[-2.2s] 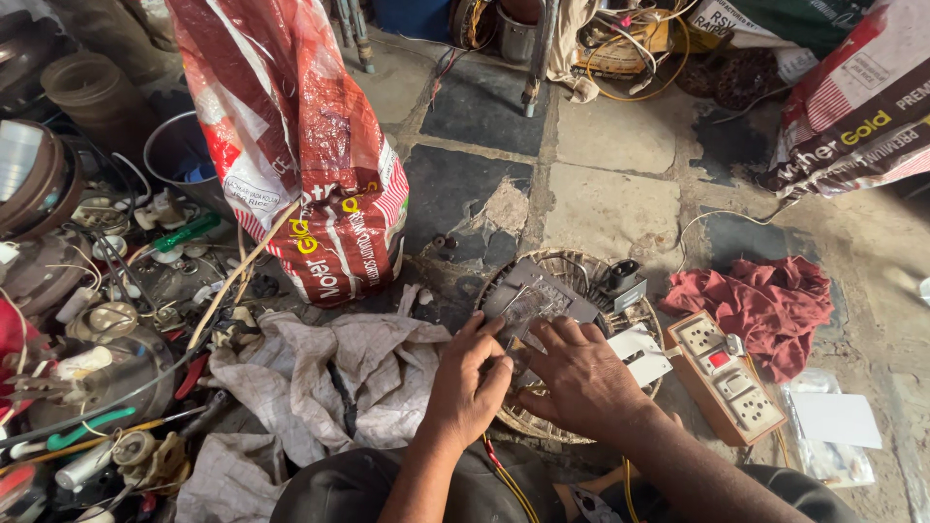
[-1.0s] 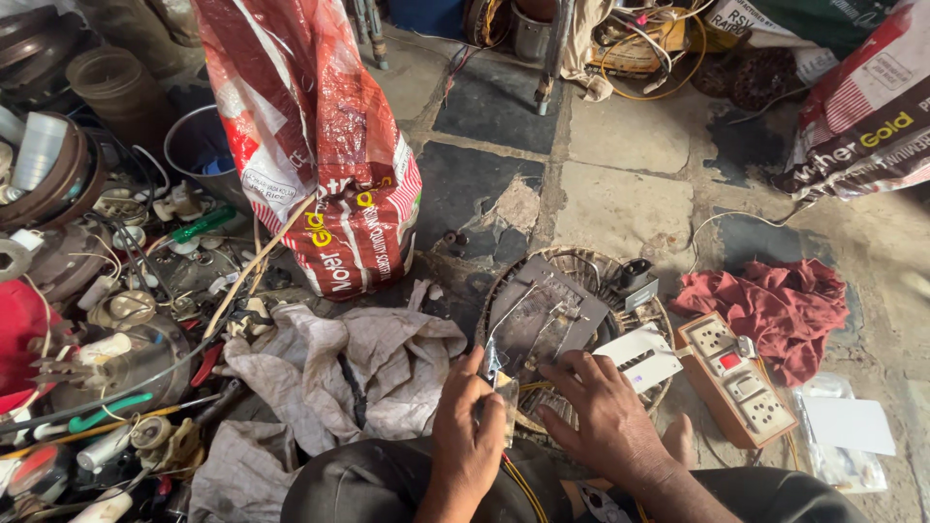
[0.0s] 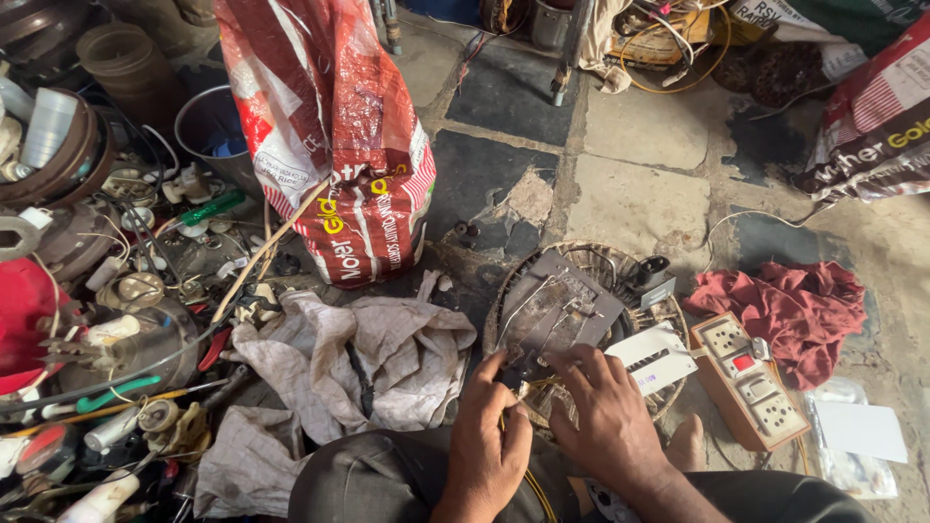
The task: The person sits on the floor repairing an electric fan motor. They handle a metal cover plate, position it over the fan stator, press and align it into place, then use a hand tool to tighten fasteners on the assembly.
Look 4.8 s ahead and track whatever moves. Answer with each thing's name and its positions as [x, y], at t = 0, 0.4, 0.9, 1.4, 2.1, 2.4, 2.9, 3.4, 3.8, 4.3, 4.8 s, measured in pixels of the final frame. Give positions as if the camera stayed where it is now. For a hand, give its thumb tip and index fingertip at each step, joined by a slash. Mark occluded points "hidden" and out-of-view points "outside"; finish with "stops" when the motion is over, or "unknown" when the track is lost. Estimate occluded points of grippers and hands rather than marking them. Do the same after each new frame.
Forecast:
white slotted heating element plate: [650, 359] [650, 359] [650, 359] [640, 363] [555, 319] stops
small translucent mica sheet: [511, 373] [516, 380] [518, 381] [450, 362] [468, 362] [473, 362] [472, 363] [526, 374] stops
left hand: [520, 406]/[513, 401] [521, 404]/[513, 404] [517, 401]/[509, 400] [440, 359]/[444, 361] [458, 356]/[463, 361] [463, 357]/[468, 363] [463, 356]/[469, 364] [520, 374]/[509, 378] [529, 382]/[517, 384] stops
right hand: [558, 409]/[551, 357] [553, 417]/[546, 359] [564, 414]/[559, 365] [690, 356]/[693, 358] [602, 282]/[602, 281] [595, 287]/[597, 286] [595, 290]/[604, 284] [591, 290]/[601, 280] [600, 285]/[608, 281] [602, 297]/[606, 287] [602, 298]/[604, 287]

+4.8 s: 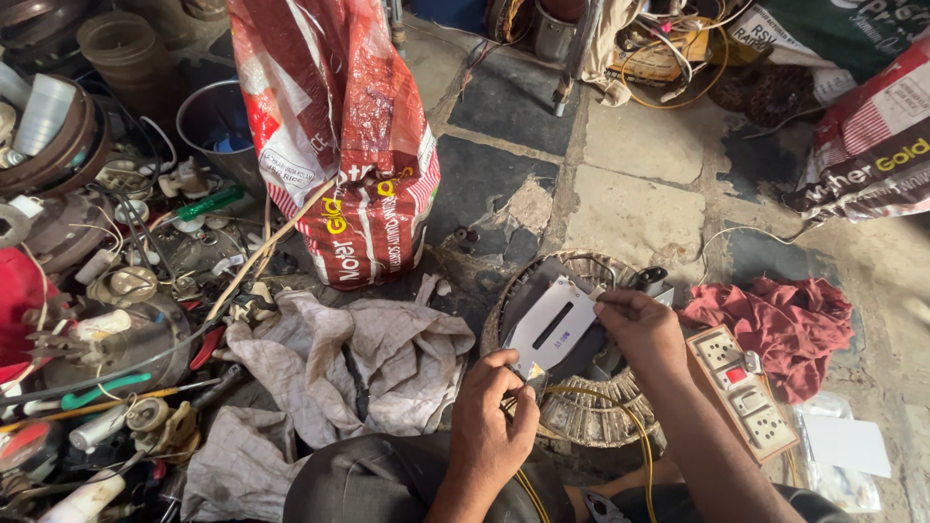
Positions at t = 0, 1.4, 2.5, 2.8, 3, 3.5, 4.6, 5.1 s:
small translucent mica sheet: [530, 379] hidden [414, 354] [447, 345] [465, 326] [435, 331] [493, 349] [493, 352]
left hand: [525, 390]/[516, 391] [547, 416]/[540, 397] [403, 335]/[408, 342] [445, 344]/[442, 342] [465, 325]/[465, 318] [436, 340]/[433, 341] [487, 372]/[484, 351] [491, 382]/[487, 354]
right hand: [599, 307]/[601, 297] [550, 344]/[550, 304] [690, 359]/[694, 343] [664, 355]/[664, 342] [660, 358]/[660, 346] [655, 360]/[655, 349] [563, 426]/[545, 368] [581, 411]/[545, 361]

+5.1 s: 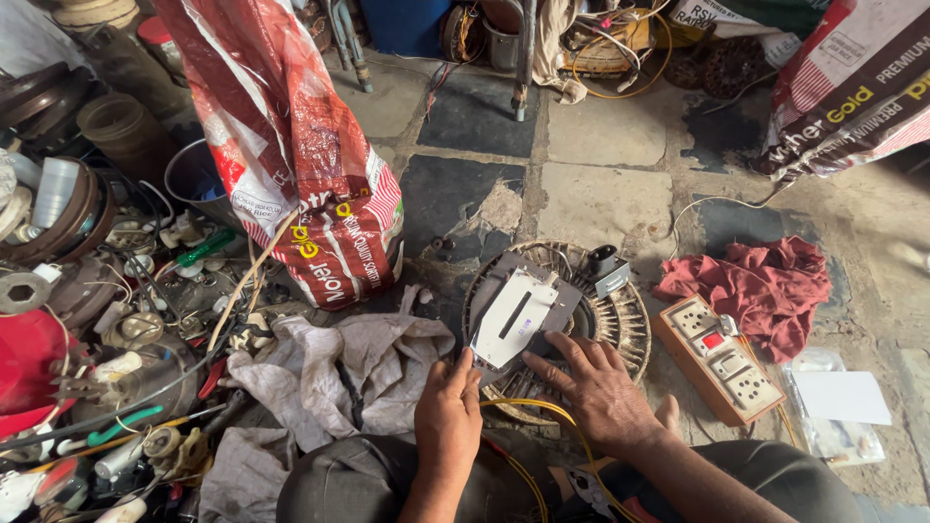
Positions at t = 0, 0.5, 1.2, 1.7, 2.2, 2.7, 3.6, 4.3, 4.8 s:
small translucent mica sheet: [474, 349] [474, 351] [454, 360] [448, 354] [458, 364] [459, 365] [456, 362] [549, 351] [576, 308]
left hand: [475, 377]/[469, 352] [476, 366]/[466, 351] [475, 358]/[469, 349] [472, 359]/[470, 355] [474, 359]/[469, 355] [474, 359]/[470, 348] [468, 351]/[470, 342] [542, 349]/[544, 344] [503, 319]/[496, 283]
right hand: [566, 395]/[524, 351] [567, 391]/[527, 352] [566, 393]/[525, 352] [563, 399]/[522, 352] [546, 402]/[527, 356] [557, 398]/[523, 352] [546, 390]/[513, 350] [565, 374]/[554, 361] [590, 316]/[595, 305]

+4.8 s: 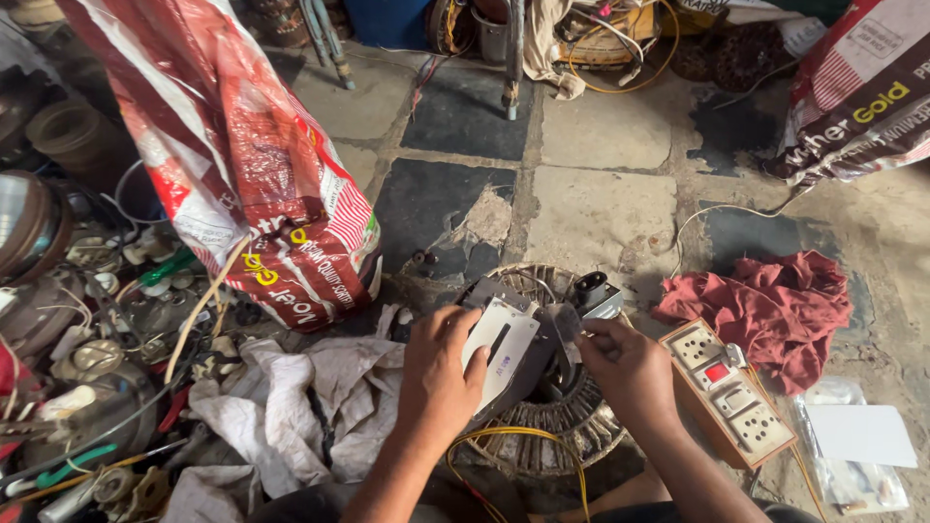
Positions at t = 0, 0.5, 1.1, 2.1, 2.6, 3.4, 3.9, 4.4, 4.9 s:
white slotted heating element plate: [498, 346] [508, 351] [510, 353] [498, 356] [492, 353] [503, 354] [503, 353] [514, 353] [515, 354]
small translucent mica sheet: [567, 331] [554, 325] [557, 328] [544, 322] [537, 320] [542, 316] [545, 320] [551, 315] [550, 311]
left hand: [484, 350]/[475, 310] [496, 334]/[485, 298] [496, 337]/[486, 300] [479, 431]/[460, 358] [476, 428]/[462, 374] [482, 428]/[471, 375] [482, 426]/[473, 374] [488, 425]/[480, 376] [490, 426]/[481, 377]
right hand: [582, 341]/[588, 327] [559, 322]/[562, 311] [565, 330]/[561, 310] [556, 331]/[553, 309] [544, 331]/[541, 310] [551, 315]/[556, 312] [552, 314]/[554, 308] [556, 315]/[562, 307] [559, 310]/[564, 303]

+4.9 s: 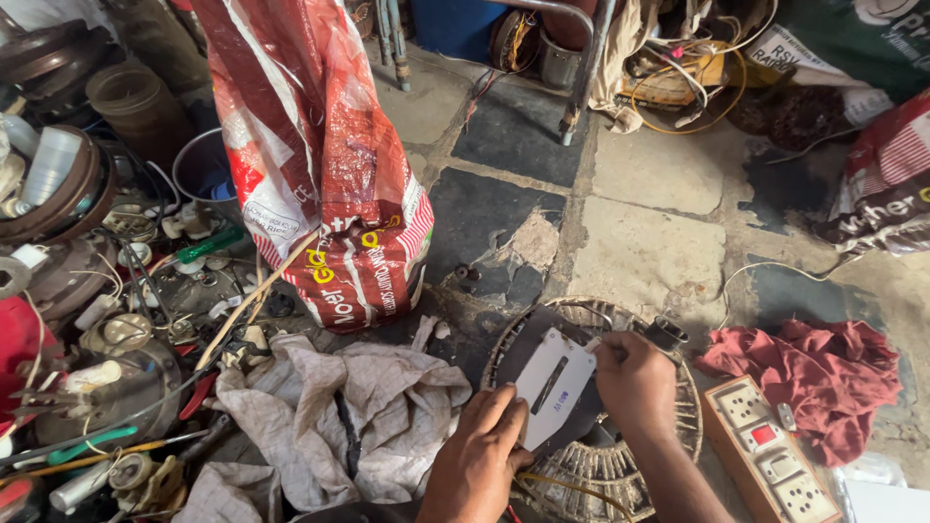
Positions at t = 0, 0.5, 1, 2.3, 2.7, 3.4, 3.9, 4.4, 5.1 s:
black power connector with metal bracket: [664, 334] [664, 334] [664, 334] [656, 345] [662, 350] [682, 347] [660, 347] stops
left hand: [524, 459]/[520, 406] [526, 454]/[522, 402] [533, 442]/[519, 391] [538, 358]/[539, 345] [564, 349]/[557, 341] [566, 352]/[560, 315] [405, 288]/[398, 254] [447, 367]/[444, 349] [460, 380]/[463, 362]
right hand: [603, 348]/[607, 341] [601, 347]/[603, 334] [619, 369]/[620, 338] [665, 339]/[671, 331] [665, 347]/[675, 340] [712, 346]/[675, 339] [671, 342]/[683, 325] [661, 355]/[693, 321] outside/[852, 517]

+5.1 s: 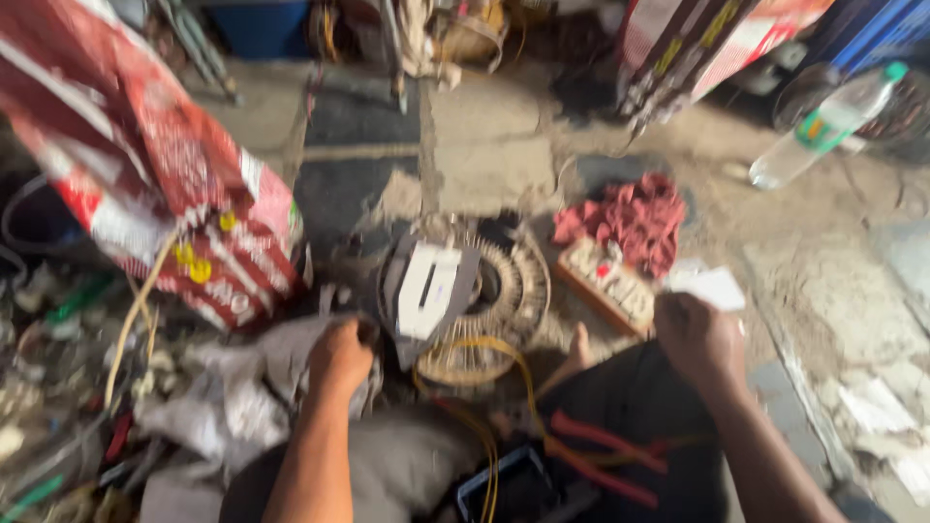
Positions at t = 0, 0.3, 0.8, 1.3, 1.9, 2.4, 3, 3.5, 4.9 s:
grey iron cover plate with black handle: [509, 491] [509, 491] [502, 477] [469, 399] [455, 370] [415, 290] [416, 292] [418, 291] [311, 375]
left hand: [371, 333]/[369, 319] [381, 334]/[370, 335] [554, 512]/[539, 501] [444, 388]/[447, 377] [406, 366]/[417, 348] [405, 289]/[373, 285] [412, 278]/[388, 269] [414, 283]/[393, 270] [307, 368]/[281, 354]
right hand: [660, 306]/[666, 302] [660, 302]/[661, 295] [658, 303]/[660, 293] [583, 351]/[535, 336] [500, 328]/[461, 334] [497, 270]/[482, 272] [479, 278]/[476, 275] [479, 280]/[476, 277] [517, 236]/[528, 230]

